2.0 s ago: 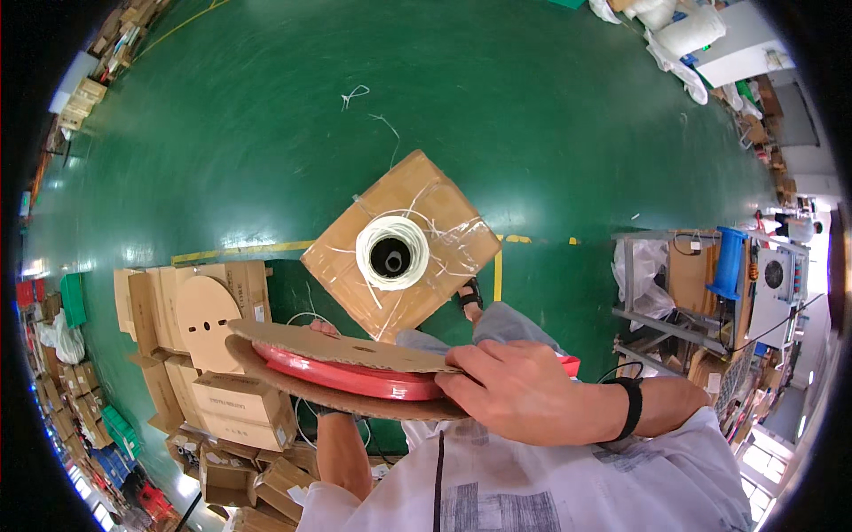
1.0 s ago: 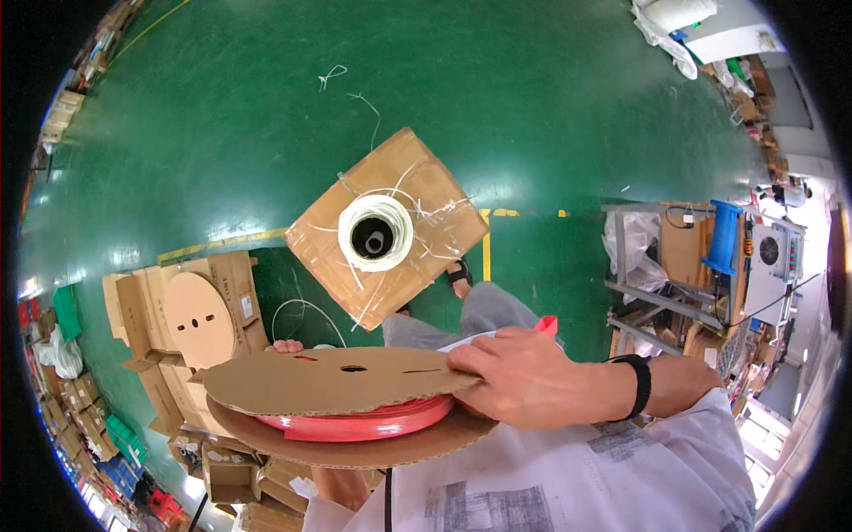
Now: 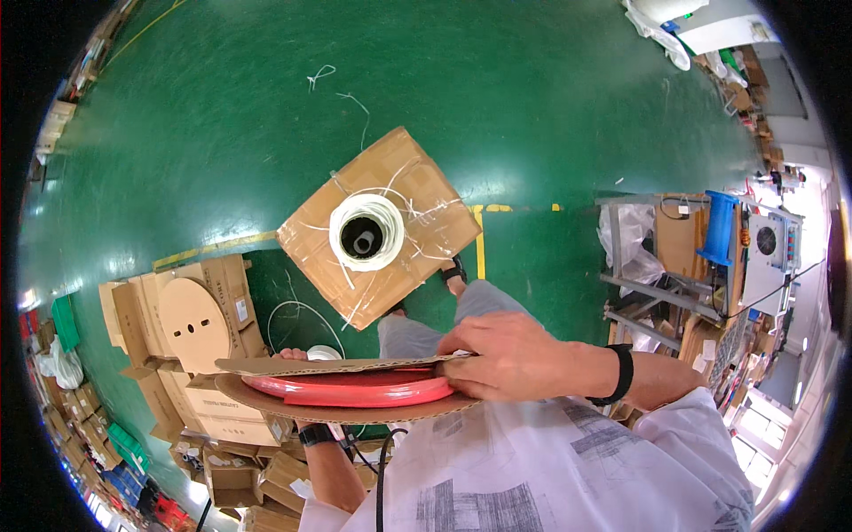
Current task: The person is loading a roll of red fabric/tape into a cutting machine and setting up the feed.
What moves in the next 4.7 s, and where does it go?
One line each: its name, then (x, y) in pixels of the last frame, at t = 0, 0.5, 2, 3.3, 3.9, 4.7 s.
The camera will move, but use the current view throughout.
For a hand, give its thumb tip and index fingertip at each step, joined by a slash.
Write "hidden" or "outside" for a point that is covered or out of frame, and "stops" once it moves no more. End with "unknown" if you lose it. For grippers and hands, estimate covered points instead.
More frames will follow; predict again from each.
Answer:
cardboard reel of red tape: (346, 388) (347, 391) (354, 357) (360, 341) (367, 329) (369, 332)
short red tape offcut: hidden hidden (492, 346) (542, 298) (551, 287) (494, 308)
left hand: (279, 362)/(287, 366) (276, 363)/(291, 366) (271, 357)/(272, 342) (262, 367)/(267, 346) (262, 358)/(271, 339) (277, 347)/(271, 335)
right hand: (459, 385)/(457, 372) (449, 386)/(449, 370) (471, 348)/(470, 348) (472, 326)/(473, 317) (480, 299)/(479, 296) (470, 320)/(492, 317)

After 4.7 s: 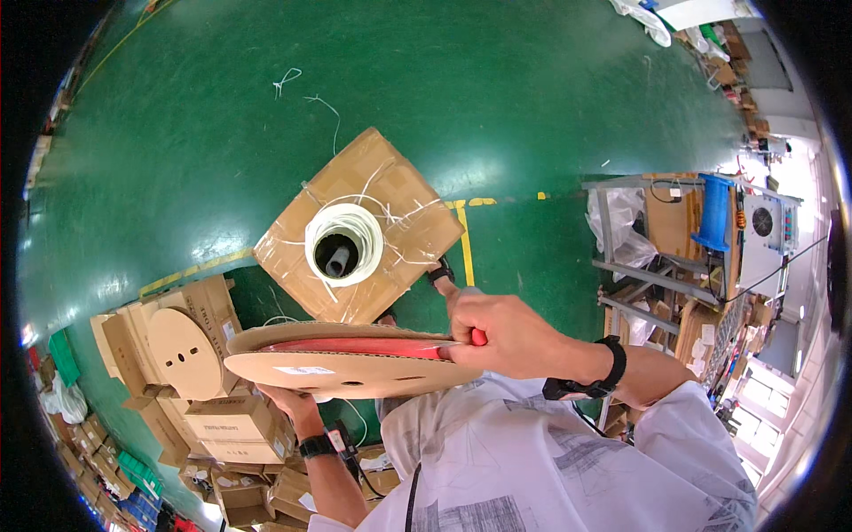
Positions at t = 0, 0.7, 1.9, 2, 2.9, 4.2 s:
cardboard reel of red tape: (351, 360) (369, 342) (363, 332) (364, 332) (375, 335) (367, 323)
clear plastic wrapping strip: hidden hidden (390, 348) (391, 348) (394, 346) (384, 328)
short red tape offcut: (478, 336) (475, 357) (437, 351) (438, 351) (449, 356) (421, 333)
left hand: (264, 376)/(258, 363) (295, 316)/(319, 309) (394, 343)/(369, 337) (395, 342)/(371, 337) (396, 341)/(379, 331) (410, 348)/(376, 336)
right hand: (452, 352)/(477, 346) (440, 377)/(473, 374) (399, 353)/(410, 352) (401, 353)/(412, 352) (407, 354)/(415, 353) (393, 338)/(402, 337)

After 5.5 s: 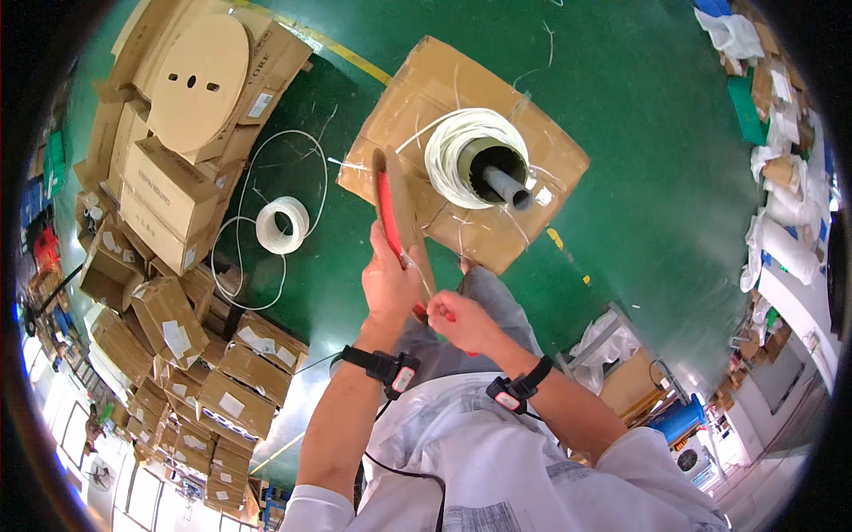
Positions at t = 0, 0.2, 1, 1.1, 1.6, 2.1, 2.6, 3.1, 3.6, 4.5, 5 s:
cardboard reel of red tape: (399, 233) (399, 232) (326, 238) (308, 244) (279, 230) (308, 288) (294, 250) (185, 152) (169, 65) (355, 62) (267, 43)
clear plastic wrapping strip: (421, 279) (406, 277) (338, 276) (339, 278) (404, 258) (658, 145) (663, 206) (582, 282) (558, 375) (431, 373) (626, 376)
short red tape offcut: (450, 317) (497, 332) (463, 296) (459, 289) (489, 301) (742, 188) (779, 311) (662, 419) (610, 385) (562, 425) (624, 453)
left hand: (411, 253)/(375, 221) (391, 237)/(353, 212) (239, 310)/(224, 278) (214, 325)/(202, 296) (212, 347)/(209, 312) (258, 373)/(237, 321) (223, 322)/(212, 276) (79, 282)/(78, 237) (49, 198)/(51, 159) (196, 78)/(215, 67) (181, 88)/(180, 73)
right hand: (431, 315)/(434, 314) (434, 320)/(438, 318) (451, 241)/(451, 245) (448, 234)/(435, 238) (493, 218)/(485, 198) (801, 126)/(768, 103) (817, 281)/(808, 273) (696, 404)/(690, 403) (625, 356)/(629, 317) (459, 482)/(483, 468) (643, 411)/(630, 417)

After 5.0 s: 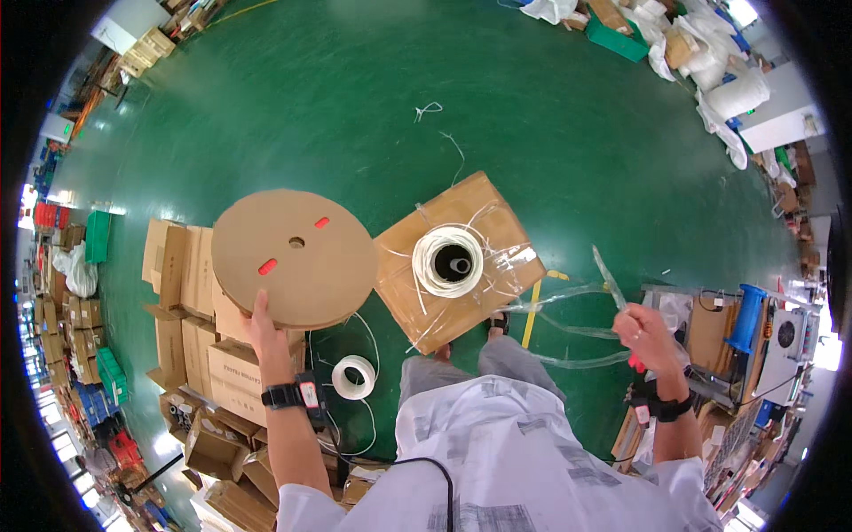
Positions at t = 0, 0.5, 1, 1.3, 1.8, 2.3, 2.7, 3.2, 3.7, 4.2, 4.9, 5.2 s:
cardboard reel of red tape: (294, 258) (422, 230) (476, 253) (482, 268) (512, 258) (484, 242) (471, 247) (468, 269) (462, 267) (481, 250) stops
clear plastic wrapping strip: (586, 313) (541, 297) (537, 204) (542, 212) (549, 223) (555, 233) (542, 234) (537, 266) (542, 286) (532, 306) (603, 348) (634, 383)
short red tape offcut: (636, 362) (567, 337) (556, 283) (539, 278) (546, 289) (547, 292) (542, 299) (537, 334) (534, 347) (554, 363) (603, 382) (633, 432)
long red tape strand: hidden hidden hidden hidden hidden hidden hidden hidden (528, 324) (509, 339) (578, 371) (603, 371)
left hand: (263, 292)/(253, 285) (375, 293)/(364, 263) (407, 313)/(417, 283) (418, 305)/(425, 283) (451, 295)/(449, 272) (453, 289)/(474, 265) (449, 304)/(466, 282) (413, 310)/(393, 291) (388, 286)/(378, 285) (388, 296)/(374, 290) (568, 373)/(568, 368) (591, 371)/(587, 373)
right hand: (621, 323)/(617, 335) (545, 286)/(536, 301) (527, 232)/(517, 240) (517, 250)/(508, 239) (528, 250)/(521, 250) (530, 255)/(523, 250) (522, 262)/(518, 261) (517, 317)/(515, 305) (515, 327)/(513, 319) (534, 341)/(537, 341) (592, 382)/(595, 381) (646, 403)/(640, 404)

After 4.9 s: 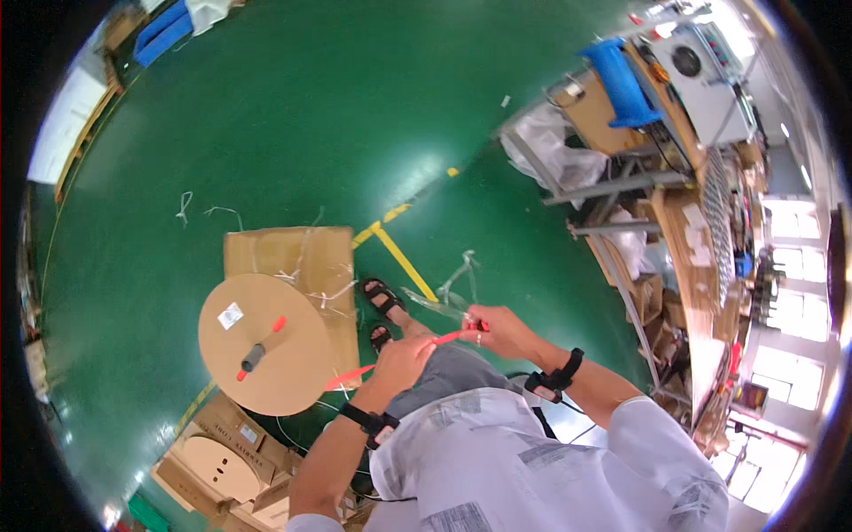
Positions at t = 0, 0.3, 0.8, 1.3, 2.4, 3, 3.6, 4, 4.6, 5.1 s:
clear plastic wrapping strip: (450, 293) (526, 290) (615, 257) (640, 211) (626, 139) (560, 84) (572, 89) (601, 102) (558, 21) (569, 82)
short red tape offcut: (482, 326) (564, 339) (605, 296) (636, 266) (665, 220) (668, 167) (700, 151) (688, 139) stops
long red tape strand: (443, 339) (477, 308) (547, 215) (573, 130) (631, 148) (567, 95) (583, 105) (616, 124) (568, 158) (588, 133)
left hand: (435, 349)/(435, 339) (458, 326)/(461, 326) (540, 233)/(537, 239) (570, 138)/(569, 148) (624, 156)/(624, 168) (568, 106)/(568, 115) (582, 113)/(580, 121) (610, 125)/(609, 130) (560, 12)/outside (566, 73)/(562, 73)
right hand: (466, 339)/(472, 332) (561, 298)/(557, 302) (624, 275)/(618, 275) (661, 218)/(655, 229) (648, 148)/(640, 148) (679, 121)/(676, 120) (674, 107)/(679, 98) (651, 129)/(641, 123) (622, 156)/(615, 158) (629, 111)/(619, 109)

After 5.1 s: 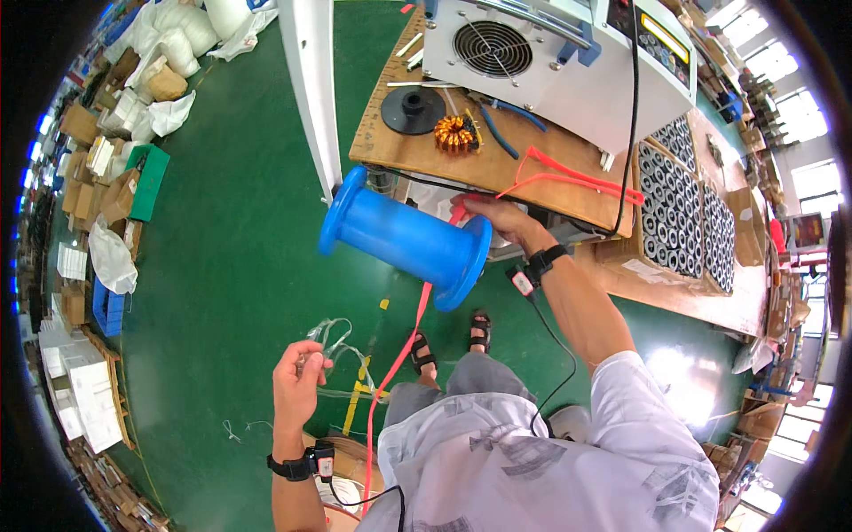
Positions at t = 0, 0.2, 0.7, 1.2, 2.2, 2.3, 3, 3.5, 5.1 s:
clear plastic wrapping strip: (333, 348) (329, 340) (315, 328) (228, 377) outside outside (391, 102) (468, 86) hidden
long red tape strand: (423, 303) (416, 295) (456, 196) (493, 156) (471, 161) (483, 154) (517, 126) (490, 117) (493, 64)
left hand: (319, 355)/(321, 344) (319, 351)/(318, 329) (312, 341)/(309, 322) (223, 386)/(208, 365) outside outside (433, 182)/(420, 102) (493, 110)/(496, 111) (492, 67)/(492, 67)
right hand: (467, 200)/(454, 204) (466, 204)/(451, 209) (466, 183)/(461, 183) (542, 82)/(539, 86) (522, 79)/(506, 75) (515, 78)/(500, 76) (572, 73)/(562, 68) (526, 65)/(525, 49) (532, 17)/(527, 15)

